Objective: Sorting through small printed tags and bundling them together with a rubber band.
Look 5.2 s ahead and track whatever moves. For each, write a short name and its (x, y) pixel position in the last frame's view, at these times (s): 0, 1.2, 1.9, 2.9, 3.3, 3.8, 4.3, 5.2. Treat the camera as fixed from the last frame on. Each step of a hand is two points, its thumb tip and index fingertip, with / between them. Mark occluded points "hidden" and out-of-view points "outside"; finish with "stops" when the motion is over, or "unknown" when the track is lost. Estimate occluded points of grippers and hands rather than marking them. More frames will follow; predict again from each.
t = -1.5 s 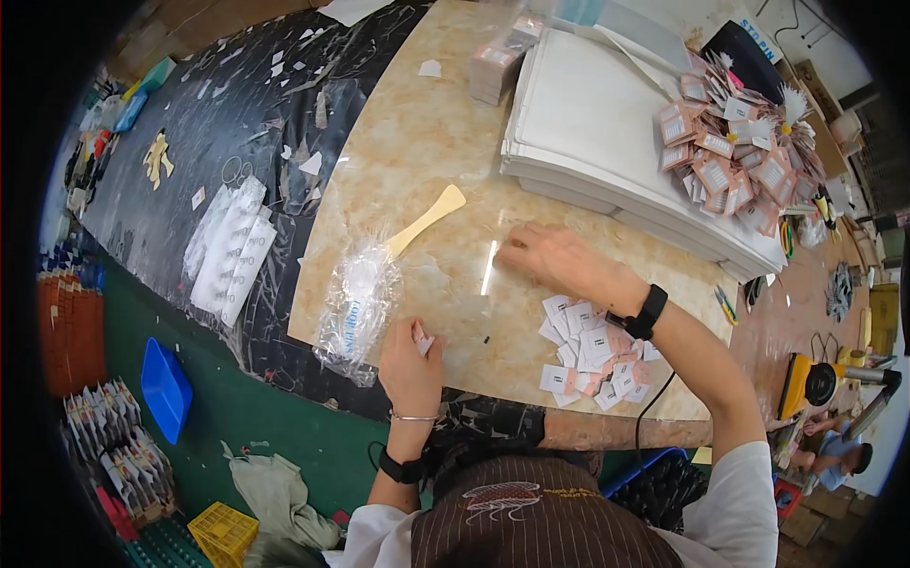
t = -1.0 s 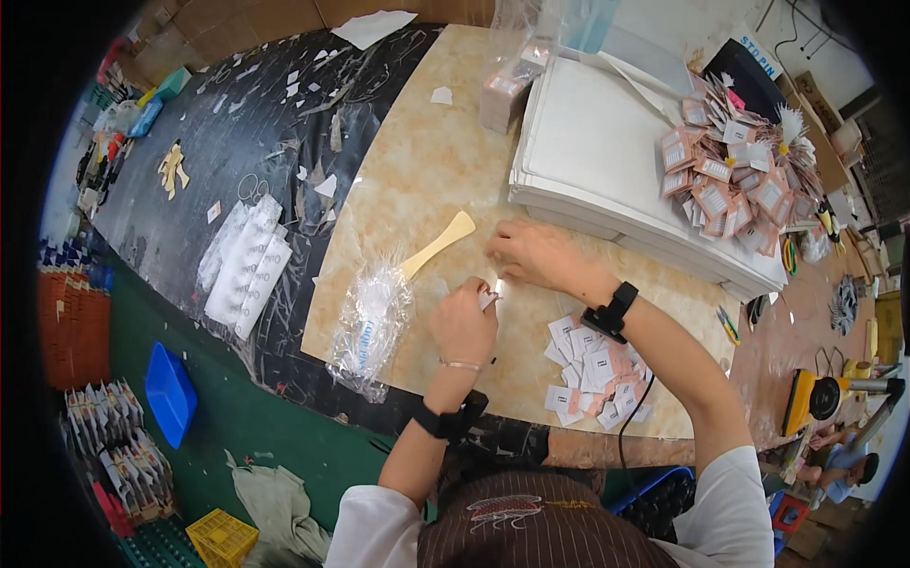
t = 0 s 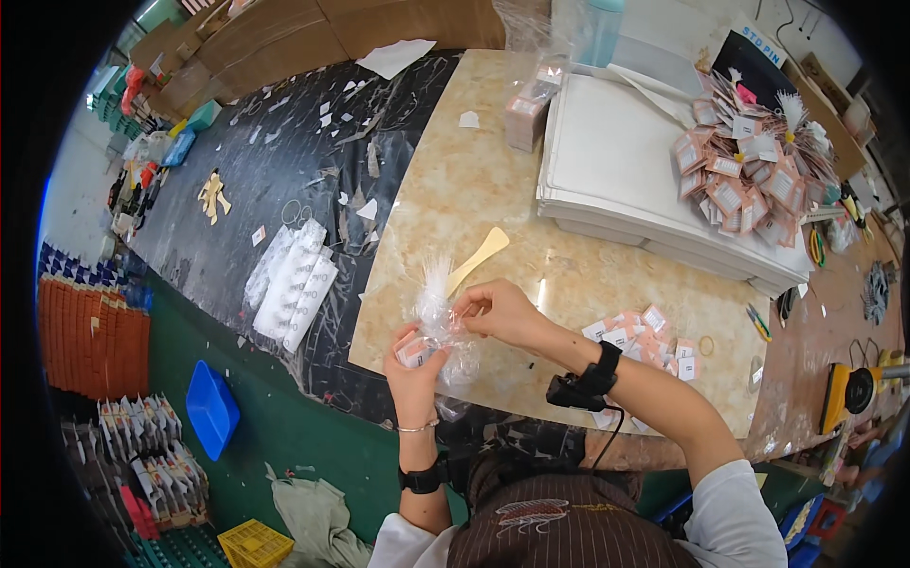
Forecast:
stack of pink and white tags: (411, 349) (461, 352) (410, 327) (697, 389) (686, 403) (710, 376) (692, 385) (674, 418)
clear bag of plastic tag fasteners: (444, 324) (499, 329) (449, 342) stops
bunch of thin clear plastic fasteners: hidden (550, 332) (752, 357) (735, 376) (748, 384) (747, 378) (747, 381) (747, 390)
left hand: (446, 348)/(424, 328) (504, 354)/(474, 320) (451, 328)/(429, 303) (717, 404)/(711, 403) (703, 419)/(701, 413) (731, 390)/(729, 382) (712, 401)/(711, 392) (693, 432)/(693, 429)
right hand: (460, 323)/(457, 319) (558, 328)/(553, 331) (754, 365)/(747, 360) (735, 382)/(726, 371) (756, 378)/(748, 373) (740, 385)/(739, 379) (745, 386)/(743, 381) (756, 381)/(746, 381)

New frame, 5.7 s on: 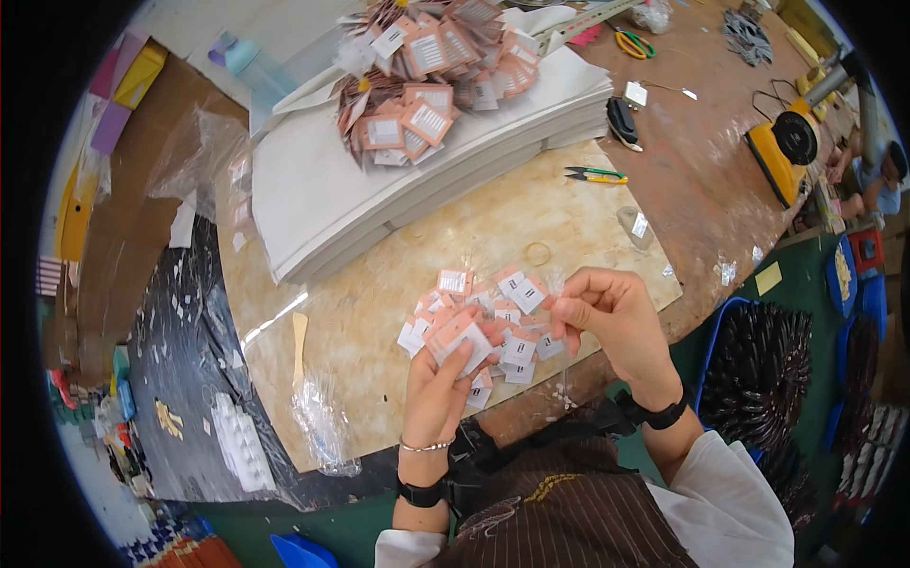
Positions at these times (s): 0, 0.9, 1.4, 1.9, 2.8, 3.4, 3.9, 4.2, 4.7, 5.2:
stack of pink and white tags: (459, 339) (445, 364) (448, 365) (449, 364) (456, 364) (466, 366) (478, 368) (483, 389) (449, 358) (403, 359)
bunch of thin clear plastic fasteners: (560, 345) (509, 383) (513, 384) (517, 384) (537, 380) (541, 380) (522, 380) (515, 386) (554, 288) (543, 319)
left hand: (471, 340)/(479, 314) (481, 358)/(460, 338) (480, 352)/(456, 335) (481, 352)/(455, 333) (488, 355)/(460, 337) (493, 357)/(465, 338) (490, 363)/(474, 339) (479, 381)/(483, 359) (472, 363)/(458, 349) (431, 355)/(419, 342)
right hand: (556, 303)/(552, 304) (498, 353)/(501, 354) (499, 347)/(499, 349) (499, 345)/(500, 346) (507, 340)/(510, 342) (511, 337)/(514, 338) (512, 336)/(501, 314) (517, 346)/(510, 347) (543, 250)/(538, 258) (539, 300)/(535, 300)

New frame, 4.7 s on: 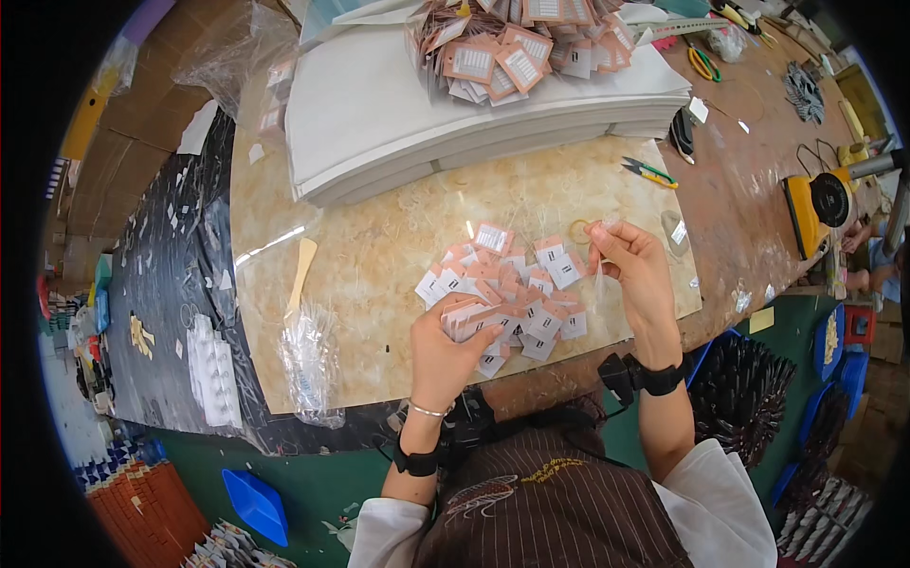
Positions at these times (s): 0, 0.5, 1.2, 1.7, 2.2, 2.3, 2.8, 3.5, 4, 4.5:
stack of pink and white tags: (471, 319) (420, 311) (468, 332) (477, 335) (492, 340) (499, 337) (491, 332) (426, 321) (453, 322) (454, 332)
bunch of thin clear plastic fasteners: (599, 270) (586, 298) (556, 375) (552, 375) (544, 359) (545, 356) (564, 276) (580, 230) (517, 320) (524, 338)
left hand: (495, 329)/(483, 311) (452, 312)/(440, 296) (512, 333)/(497, 308) (518, 325)/(496, 308) (512, 332)/(500, 308) (511, 335)/(501, 310) (513, 347)/(502, 325) (455, 326)/(448, 307) (484, 321)/(473, 297) (492, 323)/(471, 300)
right hand: (598, 229)/(588, 236) (587, 278)/(581, 277) (536, 325)/(531, 328) (537, 316)/(537, 320) (537, 314)/(531, 313) (550, 300)/(543, 302) (562, 256)/(558, 266) (577, 210)/(573, 210) (517, 318)/(515, 321) (519, 313)/(520, 317)

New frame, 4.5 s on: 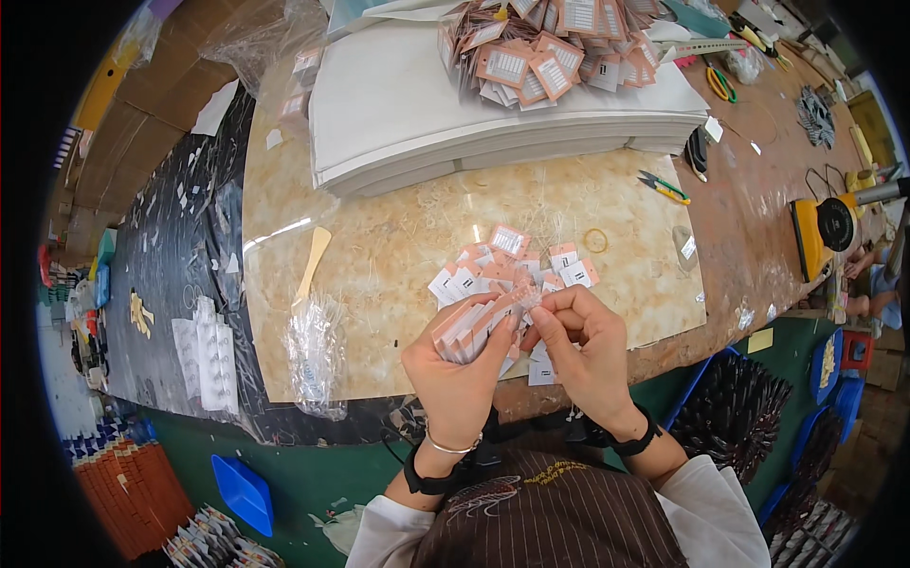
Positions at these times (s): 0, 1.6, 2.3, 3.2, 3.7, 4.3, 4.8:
stack of pink and white tags: (472, 328) (440, 313) (452, 329) (472, 346) (473, 332) (453, 316) (461, 326)
bunch of thin clear plastic fasteners: (540, 338) (608, 252) (524, 344) (528, 326) (587, 268) (574, 246) (522, 322)
left hand: (511, 321)/(491, 298) (474, 327)/(453, 300) (493, 330)/(471, 301) (502, 329)/(489, 311) (498, 340)/(488, 320) (477, 326)/(467, 303) (489, 324)/(475, 303)
right hand: (538, 313)/(538, 317) (605, 231)/(601, 228) (519, 331)/(520, 335) (528, 316)/(526, 308) (587, 243)/(579, 252) (574, 232)/(570, 233) (522, 317)/(524, 326)

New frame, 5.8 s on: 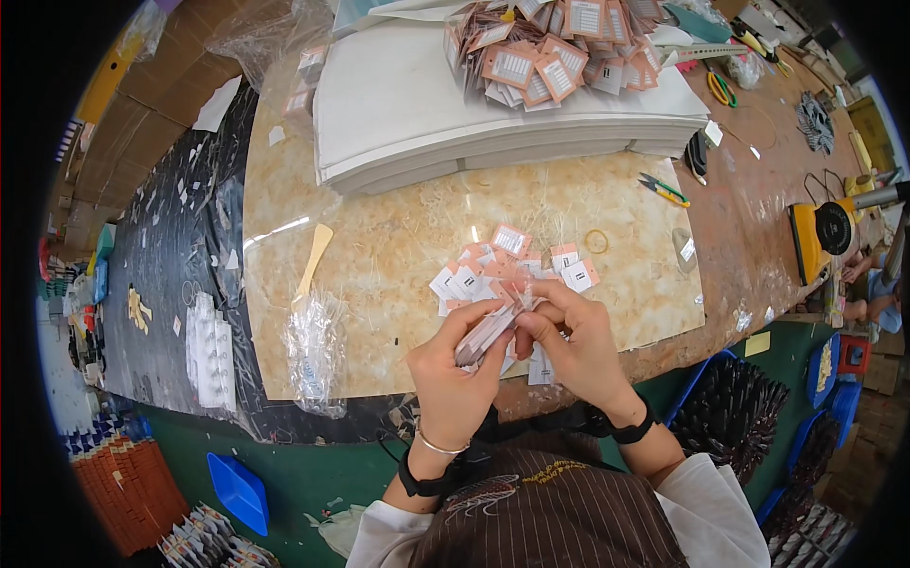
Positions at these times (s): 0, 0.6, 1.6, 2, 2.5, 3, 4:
stack of pink and white tags: (485, 334) (493, 339) (475, 329) (467, 321) (472, 321) (467, 330) (491, 335)
bunch of thin clear plastic fasteners: (530, 327) (566, 276) (558, 261) (578, 235) (530, 319) (527, 322) (561, 275)
left hand: (504, 332)/(496, 306) (507, 348)/(504, 326) (493, 339)/(489, 318) (492, 326)/(474, 315) (497, 327)/(498, 298) (502, 324)/(490, 305) (511, 350)/(506, 330)
right hand: (522, 317)/(513, 294) (568, 252)/(560, 265) (561, 250)/(555, 259) (581, 226)/(576, 222) (534, 320)/(535, 322) (527, 319)/(529, 323) (567, 252)/(559, 261)

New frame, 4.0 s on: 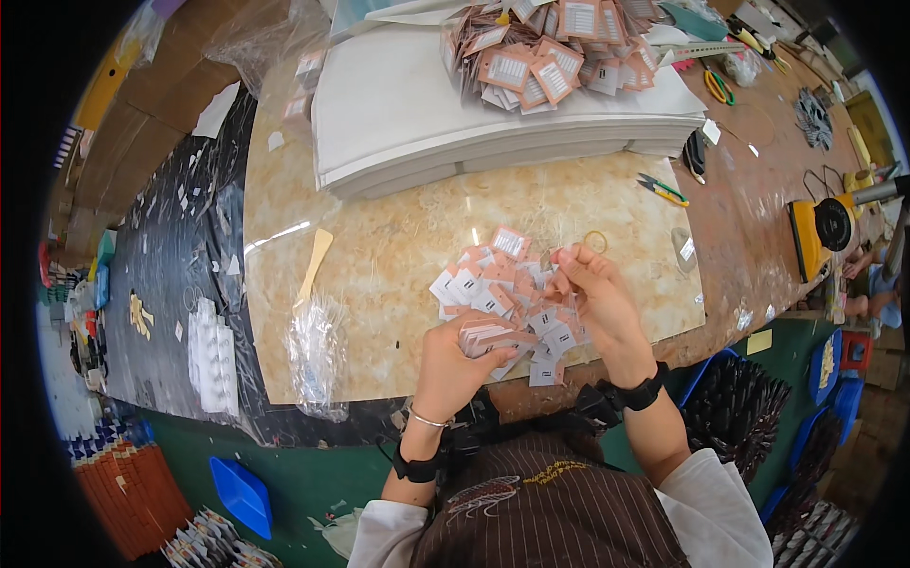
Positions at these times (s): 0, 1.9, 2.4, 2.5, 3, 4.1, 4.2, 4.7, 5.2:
stack of pink and white tags: (491, 338) (474, 334) (488, 346) (488, 345) (442, 320) (463, 335) (464, 335) (479, 342) (434, 321)
bunch of thin clear plastic fasteners: (559, 277) (529, 320) (535, 319) (548, 299) (580, 247) (514, 322) (513, 320) (592, 273) (590, 263)
left hand: (511, 353)/(505, 332) (502, 333)/(491, 311) (494, 342)/(502, 318) (493, 345)/(499, 322) (471, 329)/(458, 307) (493, 327)/(477, 310) (493, 328)/(479, 312) (496, 346)/(489, 326) (459, 327)/(453, 304)
right hand: (565, 254)/(557, 264) (524, 313)/(522, 303) (536, 305)/(530, 307) (553, 282)/(548, 287) (577, 230)/(577, 234) (509, 321)/(512, 318) (509, 320)/(508, 311) (585, 247)/(581, 256) (586, 247)/(588, 242)

